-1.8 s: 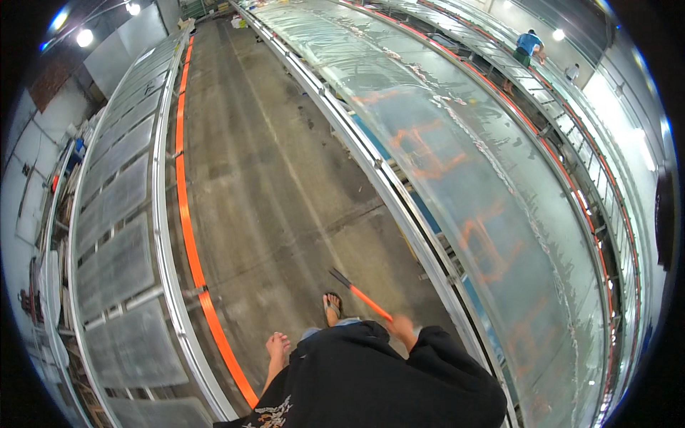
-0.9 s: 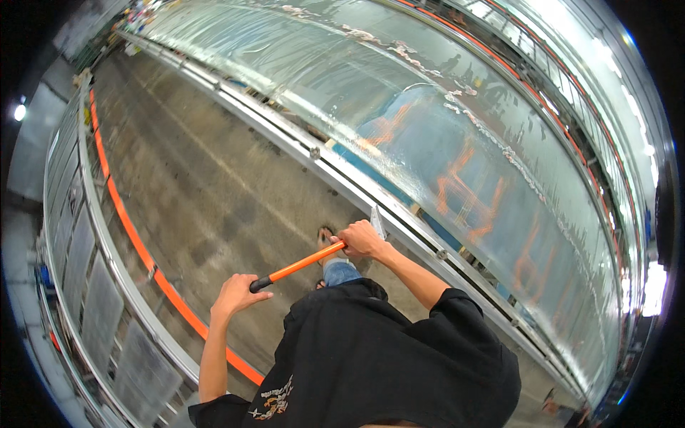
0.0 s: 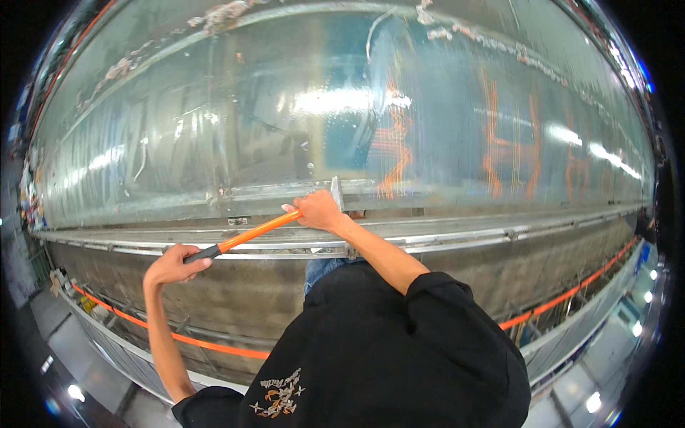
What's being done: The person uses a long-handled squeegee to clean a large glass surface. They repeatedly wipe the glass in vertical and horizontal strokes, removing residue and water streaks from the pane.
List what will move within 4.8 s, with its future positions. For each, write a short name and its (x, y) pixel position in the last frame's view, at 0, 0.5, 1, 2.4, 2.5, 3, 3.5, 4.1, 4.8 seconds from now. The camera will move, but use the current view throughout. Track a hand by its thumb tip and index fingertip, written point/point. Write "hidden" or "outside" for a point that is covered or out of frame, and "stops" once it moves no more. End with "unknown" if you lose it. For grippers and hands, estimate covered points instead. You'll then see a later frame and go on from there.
orange long-handled squeegee scraper: (263, 229) (340, 218) (316, 215) (325, 217) (321, 219) (373, 211) (386, 207) (399, 207) (441, 205)
left hand: (210, 263)/(196, 271) (275, 227)/(258, 242) (249, 244)/(233, 264) (262, 247)/(246, 268) (256, 247)/(241, 265) (317, 226)/(296, 241) (344, 228)/(322, 248) (369, 227)/(350, 248) (427, 220)/(411, 239)
right hand: (287, 210)/(307, 213) (358, 201)/(369, 209) (328, 202)/(333, 202) (338, 201)/(348, 206) (335, 201)/(345, 206) (385, 198)/(391, 202) (392, 196)/(397, 197) (404, 192)/(408, 196) (442, 190)/(442, 189)

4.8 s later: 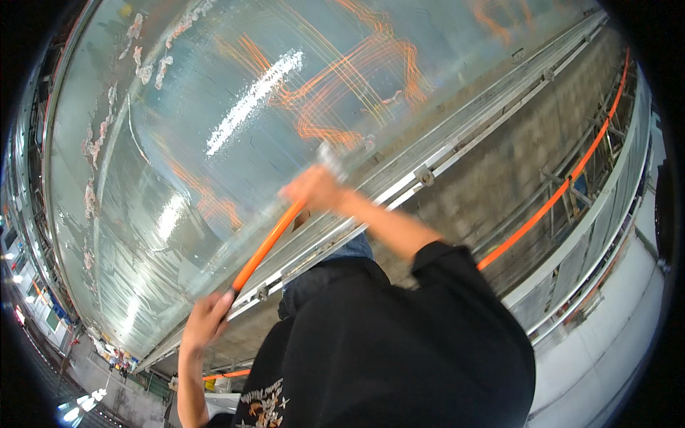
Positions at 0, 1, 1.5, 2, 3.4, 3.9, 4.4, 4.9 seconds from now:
orange long-handled squeegee scraper: (274, 235) (362, 168) (238, 271) (239, 267) (404, 142) (280, 237) (397, 137) (427, 112)
left hand: (232, 295)/(232, 315) (309, 223)/(313, 247) (217, 325)/(205, 321) (204, 319)/(209, 327) (359, 191)/(353, 220) (246, 312)/(252, 334) (364, 187)/(354, 219) (396, 142)/(383, 175)
right hand: (291, 197)/(292, 193) (372, 118)/(384, 122) (254, 232)/(259, 225) (249, 238)/(266, 232) (407, 112)/(417, 113) (287, 207)/(295, 200) (401, 105)/(408, 106) (431, 83)/(442, 91)

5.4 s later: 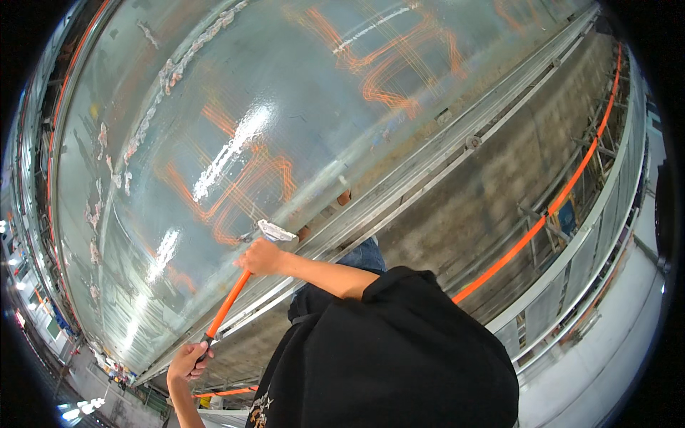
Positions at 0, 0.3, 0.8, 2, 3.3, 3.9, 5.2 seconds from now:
orange long-handled squeegee scraper: (234, 293) (317, 204) (250, 271) (237, 308) (262, 292) (301, 243) (310, 228)
left hand: (206, 341)/(209, 356) (271, 258)/(270, 281) (215, 326)/(218, 345) (218, 357)/(222, 367) (236, 351)/(232, 362) (265, 306)/(253, 320) (277, 296)/(268, 320)
right hand: (243, 263)/(250, 260) (330, 165)/(346, 168) (257, 240)/(266, 237) (241, 280)/(251, 273) (271, 257)/(275, 253) (315, 203)/(324, 201) (321, 190)/(324, 188)

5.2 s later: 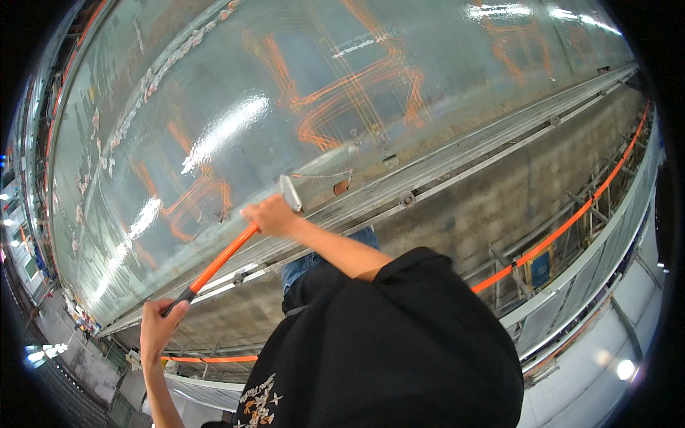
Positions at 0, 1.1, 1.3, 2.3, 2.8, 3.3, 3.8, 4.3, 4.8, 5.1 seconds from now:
orange long-handled squeegee scraper: (228, 254) (282, 212) (253, 226) (330, 189) (350, 191) (374, 176) (318, 229) (392, 173) (416, 151) (357, 199)
left hand: (187, 304)/(182, 317) (226, 262)/(215, 278) (202, 281)/(198, 297) (271, 247)/(257, 269) (301, 251)/(288, 274) (329, 231)/(309, 252) (279, 305)/(276, 328) (369, 237)/(350, 265) (398, 200)/(377, 230) (335, 266)/(321, 295)
right hand: (251, 217)/(255, 216) (304, 171)/(313, 175) (273, 190)/(274, 189) (347, 156)/(357, 155) (360, 153)/(376, 159) (388, 139)/(397, 143) (327, 194)/(332, 189) (394, 144)/(397, 140) (418, 122)/(424, 122) (365, 164)/(371, 161)

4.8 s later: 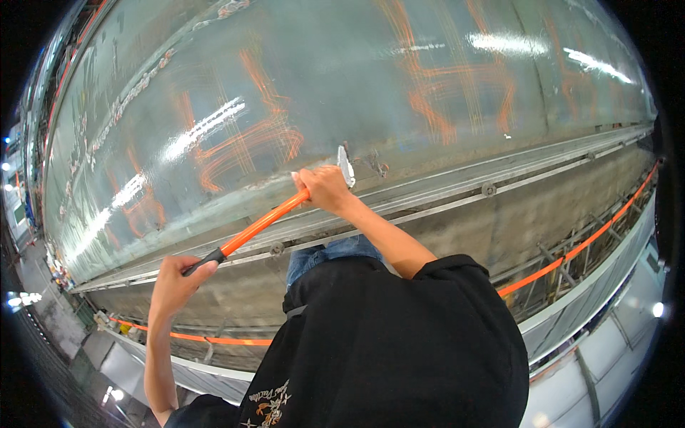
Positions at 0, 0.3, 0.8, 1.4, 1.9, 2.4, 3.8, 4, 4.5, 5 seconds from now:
orange long-handled squeegee scraper: (265, 220) (220, 248) (293, 216) (347, 200) (317, 218) (330, 225) (338, 223) (427, 169) (386, 198) (393, 186)
left hand: (213, 267)/(202, 281) (183, 294)/(177, 308) (239, 262)/(227, 270) (290, 248)/(267, 268) (267, 276)/(257, 296) (290, 292)/(284, 311) (307, 283)/(291, 310) (394, 212)/(371, 241) (355, 261)/(342, 295) (354, 240)/(326, 256)
right hand: (297, 184)/(306, 183) (246, 214)/(253, 212) (322, 180)/(331, 182) (369, 166)/(377, 166) (335, 183)/(342, 183) (345, 189)/(351, 184) (350, 185)/(356, 183) (434, 138)/(441, 144) (384, 165)/(391, 164) (404, 162)/(412, 159)

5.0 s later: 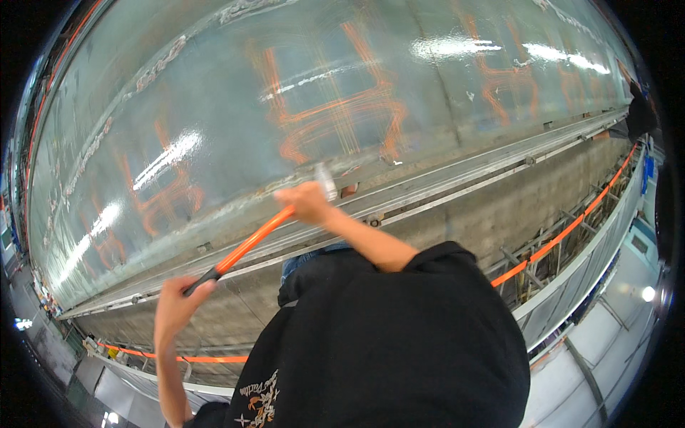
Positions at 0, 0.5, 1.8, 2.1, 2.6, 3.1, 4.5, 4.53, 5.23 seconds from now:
orange long-handled squeegee scraper: (258, 236) (325, 202) (372, 188) (314, 222) (415, 167) (363, 225) (184, 371) (182, 369) (130, 345)
left hand: (211, 287)/(200, 297) (280, 243)/(262, 264) (331, 228)/(309, 246) (278, 282)/(269, 303) (394, 200)/(370, 209) (356, 286)/(351, 279) outside outside (139, 360)/(136, 357)
right hand: (283, 208)/(289, 204) (346, 162)/(357, 168) (389, 159)/(397, 161) (327, 191)/(329, 184) (424, 141)/(421, 134) (353, 178)/(370, 174) (164, 367)/(162, 363) (163, 364)/(161, 361) (125, 337)/(124, 333)

